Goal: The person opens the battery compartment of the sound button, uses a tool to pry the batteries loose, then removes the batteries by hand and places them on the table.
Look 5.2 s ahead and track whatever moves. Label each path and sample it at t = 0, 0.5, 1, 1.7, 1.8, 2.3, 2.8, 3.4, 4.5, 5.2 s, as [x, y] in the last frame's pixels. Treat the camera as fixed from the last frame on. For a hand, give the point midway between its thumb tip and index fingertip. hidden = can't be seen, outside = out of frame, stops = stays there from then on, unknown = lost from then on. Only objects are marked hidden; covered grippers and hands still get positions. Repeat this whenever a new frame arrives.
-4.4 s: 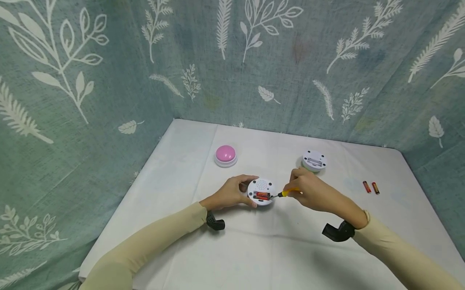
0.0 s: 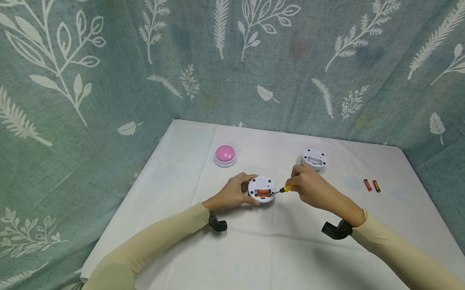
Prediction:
yellow-handled screwdriver: [286, 188] [293, 192] [293, 196] [284, 191] [284, 191] [294, 193] [295, 196] [293, 195] [338, 197] [362, 203]
right hand: [280, 189] [286, 192] [287, 195] [280, 188] [281, 189] [286, 191] [288, 195] [286, 195] [328, 199] [354, 208]

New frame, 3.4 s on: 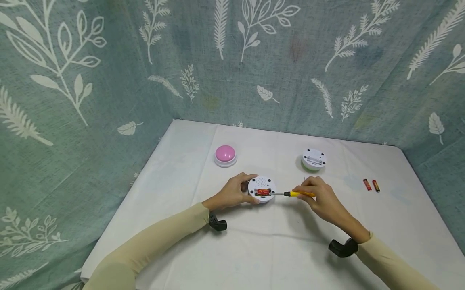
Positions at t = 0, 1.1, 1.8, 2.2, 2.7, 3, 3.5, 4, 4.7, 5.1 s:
yellow-handled screwdriver: [293, 193] [341, 194] [363, 201] [365, 207] [362, 212] [361, 212] [369, 216] stops
right hand: [286, 194] [327, 199] [354, 208] [356, 213] [352, 215] [353, 212] [331, 194] [293, 190] [268, 188] [264, 189]

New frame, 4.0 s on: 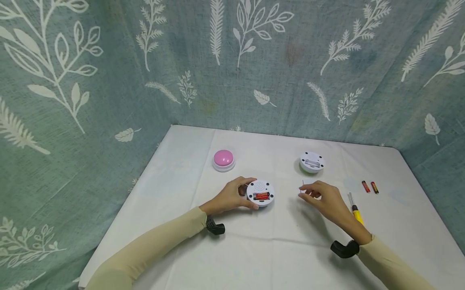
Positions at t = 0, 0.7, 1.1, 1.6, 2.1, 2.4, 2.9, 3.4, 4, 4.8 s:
red battery: [262, 194] [262, 194] [262, 194] [262, 194] [262, 195] [264, 194] [285, 185] [313, 183] [337, 181] [355, 183]
right hand: [291, 193] [266, 191] [262, 193] [260, 194] [259, 196] [260, 194] [280, 187] [308, 185] [333, 184] [350, 186]

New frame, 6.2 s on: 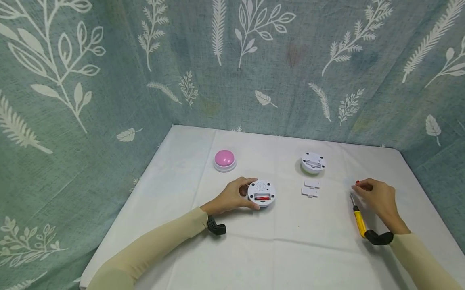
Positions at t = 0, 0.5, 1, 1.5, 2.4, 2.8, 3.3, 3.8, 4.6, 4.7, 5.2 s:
red battery: [263, 198] [263, 198] [263, 198] [263, 198] [263, 199] [264, 197] [275, 189] [300, 185] [339, 182] [342, 182] [353, 184]
right hand: [345, 187] [320, 185] [295, 188] [271, 192] [257, 199] [258, 197] [271, 191] [296, 188] [334, 186] [338, 187] [348, 190]

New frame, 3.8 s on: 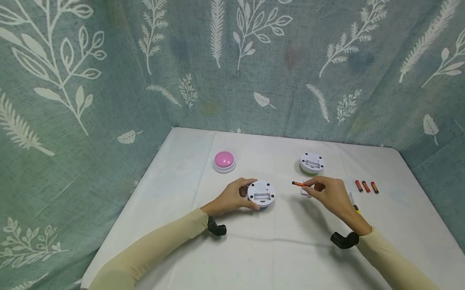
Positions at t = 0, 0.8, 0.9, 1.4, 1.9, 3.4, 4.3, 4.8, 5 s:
round white sound button: [261, 194] [261, 194] [261, 194] [261, 194] [261, 194] [261, 194] [274, 176] [280, 164] [281, 162]
red battery: [299, 184] [338, 182] [341, 182] [352, 184] [355, 185] stops
left hand: [250, 193] [250, 193] [250, 193] [249, 193] [249, 193] [249, 192] [260, 175] [267, 163] [268, 161]
right hand: [295, 187] [333, 186] [337, 186] [347, 189] [348, 192] [273, 195] [273, 180] [279, 168] [280, 165]

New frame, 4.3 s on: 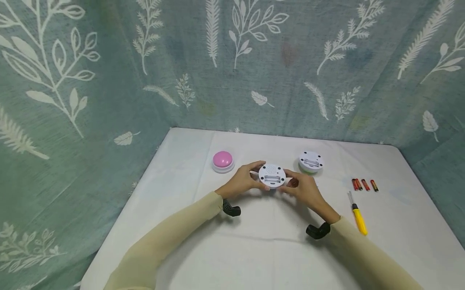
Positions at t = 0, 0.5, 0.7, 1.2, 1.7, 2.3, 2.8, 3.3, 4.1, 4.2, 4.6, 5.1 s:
round white sound button: [272, 176] [278, 163] stops
pink-topped sound button: [223, 161] [223, 161] [223, 161] [223, 161] [223, 161] [223, 161] [223, 161] [223, 161] [223, 162] [222, 162] [224, 162] [230, 167]
left hand: [258, 175] [265, 163] [266, 161] [265, 160] [258, 160] [230, 157] [207, 155] [206, 157] [209, 161] [209, 161] [210, 161] [217, 167]
right hand: [272, 180] [277, 167] [278, 165] [279, 165] [277, 165] [256, 168] [237, 167] [225, 163] [220, 164] [220, 164] [221, 164] [228, 169]

